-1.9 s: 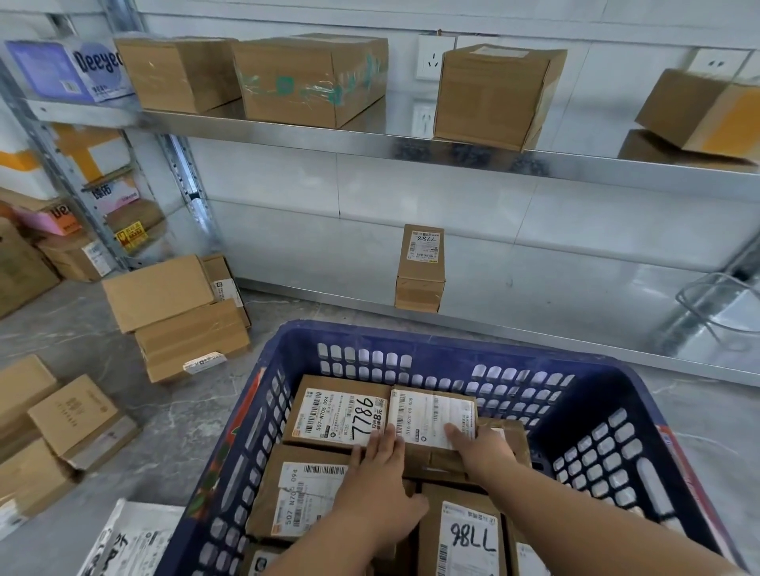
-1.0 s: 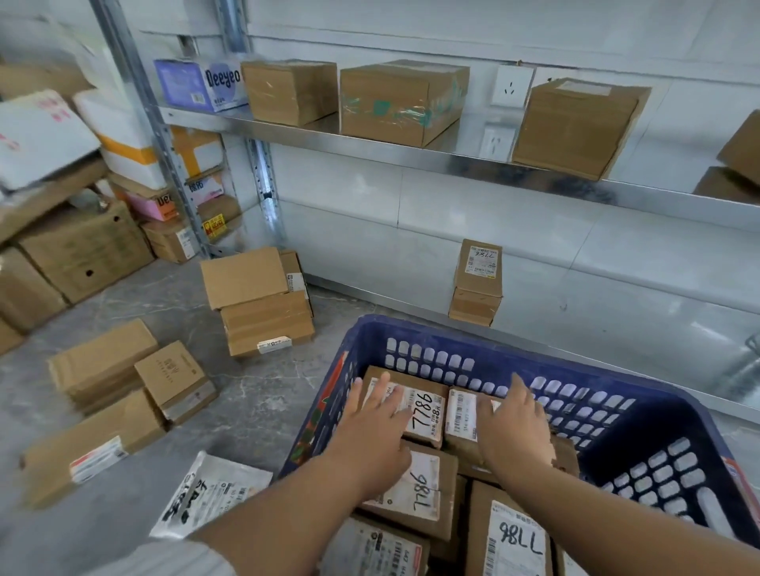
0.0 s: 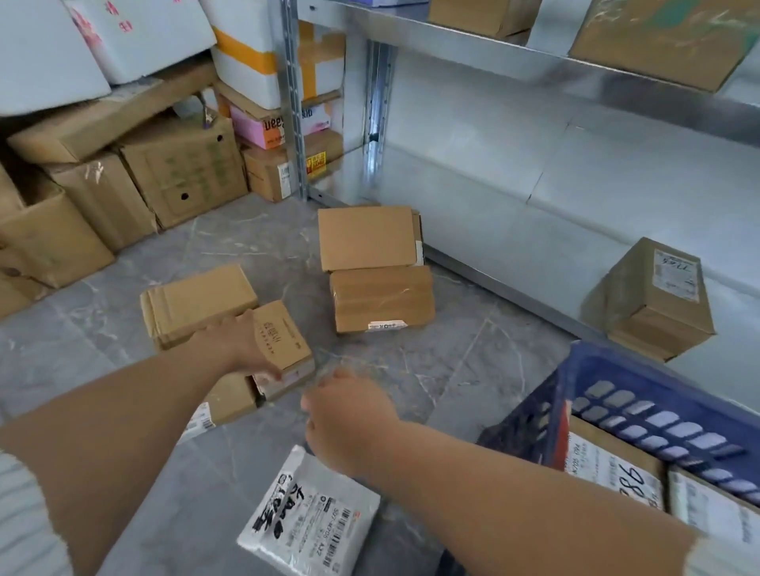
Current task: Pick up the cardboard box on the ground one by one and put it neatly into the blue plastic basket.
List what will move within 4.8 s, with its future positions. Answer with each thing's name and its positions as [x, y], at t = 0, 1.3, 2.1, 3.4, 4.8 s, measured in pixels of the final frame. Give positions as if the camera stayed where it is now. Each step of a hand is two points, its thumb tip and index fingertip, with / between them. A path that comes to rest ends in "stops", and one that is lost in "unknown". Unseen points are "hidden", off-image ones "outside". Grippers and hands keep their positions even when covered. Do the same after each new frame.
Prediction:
small cardboard box marked 5288: [279, 346] [316, 348] outside outside outside
left hand: [291, 388]/[262, 324] [345, 345]/[298, 307] outside outside outside
right hand: [324, 412]/[318, 403] [321, 397]/[359, 316] outside outside outside

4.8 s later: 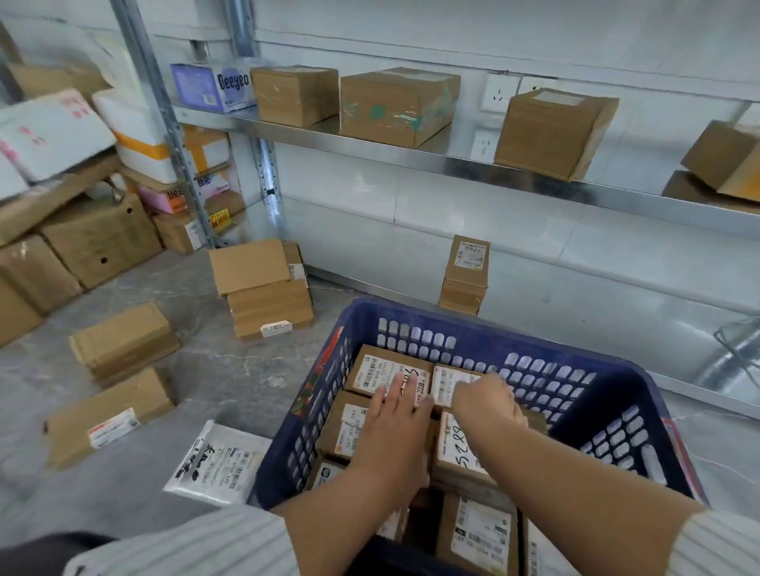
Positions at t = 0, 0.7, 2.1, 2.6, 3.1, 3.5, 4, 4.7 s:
flat wide cardboard box with label: [108, 417] [108, 417] hidden [434, 361] [450, 483] [531, 533] [532, 535] [510, 545]
left hand: [419, 433]/[431, 376] [94, 367]/[87, 329] unknown
right hand: [469, 387]/[486, 384] [227, 356]/[217, 342] [237, 279]/[291, 241] [494, 344]/[489, 338] [507, 463]/[503, 463] [586, 530]/[583, 527] [588, 528]/[565, 494] [546, 509]/[538, 498]

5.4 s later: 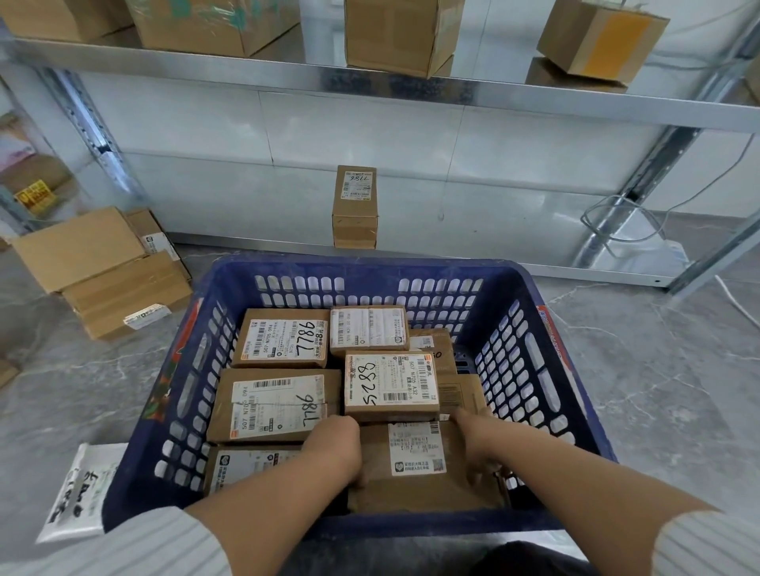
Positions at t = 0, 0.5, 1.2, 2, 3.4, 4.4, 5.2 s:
long taped cardboard box with red print: [127, 296] [127, 296] [127, 296] [109, 290] [47, 287] [360, 319] [433, 270]
left hand: [360, 477]/[346, 452] [340, 453]/[342, 441] [86, 363]/[107, 342] [81, 317]/[59, 316] outside [242, 248]/[287, 300] [418, 281]/[416, 269]
right hand: [466, 486]/[449, 409] [463, 480]/[459, 418] [252, 328]/[249, 306] [143, 271]/[151, 275] [72, 248]/[114, 253] [404, 371]/[414, 279] [474, 290]/[455, 311]

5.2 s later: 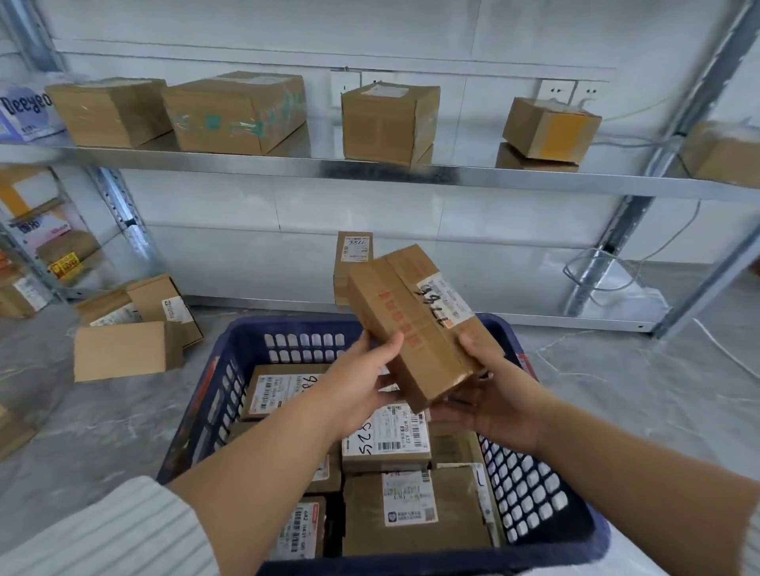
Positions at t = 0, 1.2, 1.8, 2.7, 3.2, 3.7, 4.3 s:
long taped cardboard box with red print: [422, 325] [467, 404] [470, 411] hidden hidden hidden hidden
smooth cardboard box with side label: [126, 350] [126, 350] [126, 350] [126, 350] [129, 348] [136, 358] [95, 347]
left hand: [408, 336]/[406, 325] [397, 486]/[420, 432] [358, 473]/[381, 417] [80, 381]/[80, 338] [89, 341]/[63, 351] [73, 330]/[75, 350] outside/[26, 360]
right hand: [454, 342]/[443, 361] [486, 411]/[484, 451] [465, 427]/[455, 470] [175, 342]/[162, 339] [157, 320]/[151, 324] [156, 324]/[160, 332] [112, 295]/[130, 305]

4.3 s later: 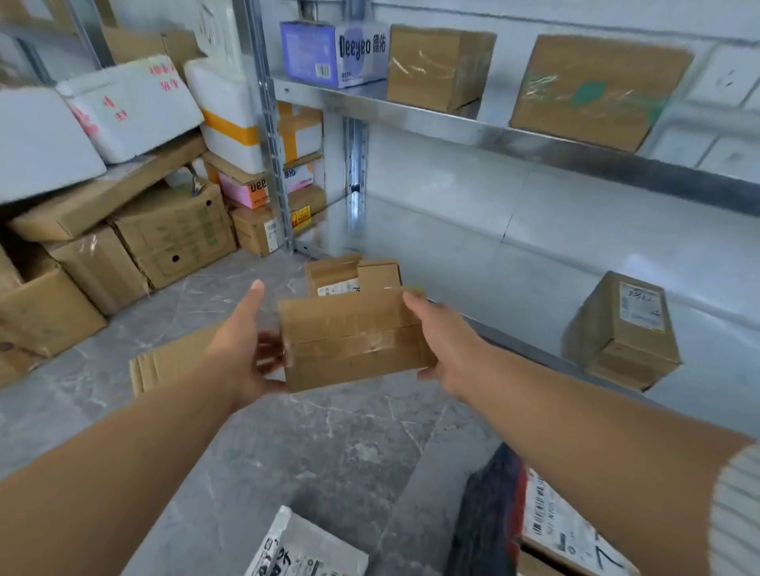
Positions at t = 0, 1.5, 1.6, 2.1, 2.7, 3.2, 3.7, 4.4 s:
smooth cardboard box with side label: [355, 338] outside outside outside outside outside outside outside
right hand: [408, 290]/[409, 304] outside outside outside outside outside outside outside

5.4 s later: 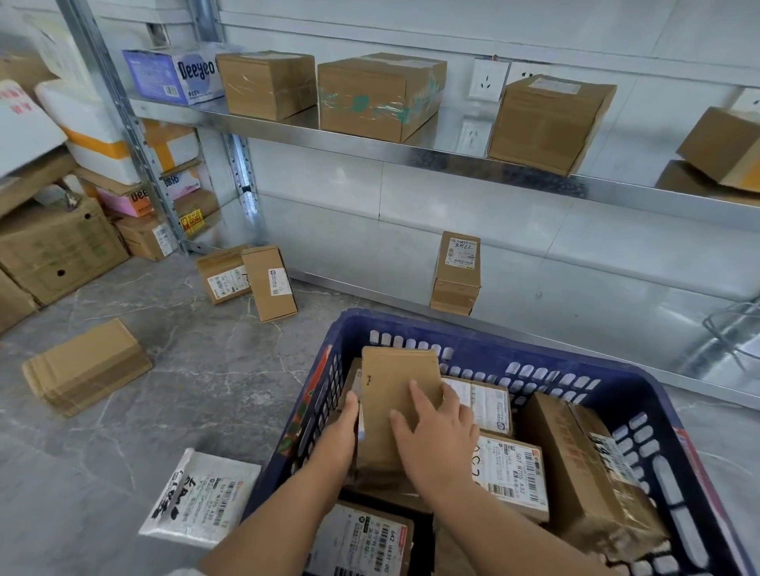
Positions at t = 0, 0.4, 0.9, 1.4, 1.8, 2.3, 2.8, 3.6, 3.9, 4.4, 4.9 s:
smooth cardboard box with side label: [398, 410] [383, 381] [371, 377] [369, 379] [373, 376] [372, 378] [363, 398] hidden hidden hidden [340, 391]
plain cardboard box with creased end: [87, 366] [87, 366] [87, 366] [87, 366] [87, 366] [87, 366] [87, 366] [87, 366] [87, 364] [101, 354] [184, 296]
left hand: [362, 391]/[375, 406] [363, 433]/[362, 388] [370, 425]/[353, 400] [366, 425]/[353, 406] [371, 437]/[356, 403] [364, 393]/[361, 355] [309, 346]/[316, 318] [52, 371]/[28, 369] [34, 365]/[15, 381] [54, 352]/[59, 363] [127, 289]/[138, 291]
right hand: [394, 404]/[416, 371] [381, 384]/[404, 353] [368, 386]/[385, 350] [374, 386]/[387, 348] [376, 387]/[391, 349] [377, 383]/[390, 351] [362, 362]/[361, 337] [147, 329]/[151, 323] [133, 340]/[146, 333] [137, 339]/[140, 337] [198, 249]/[210, 263]

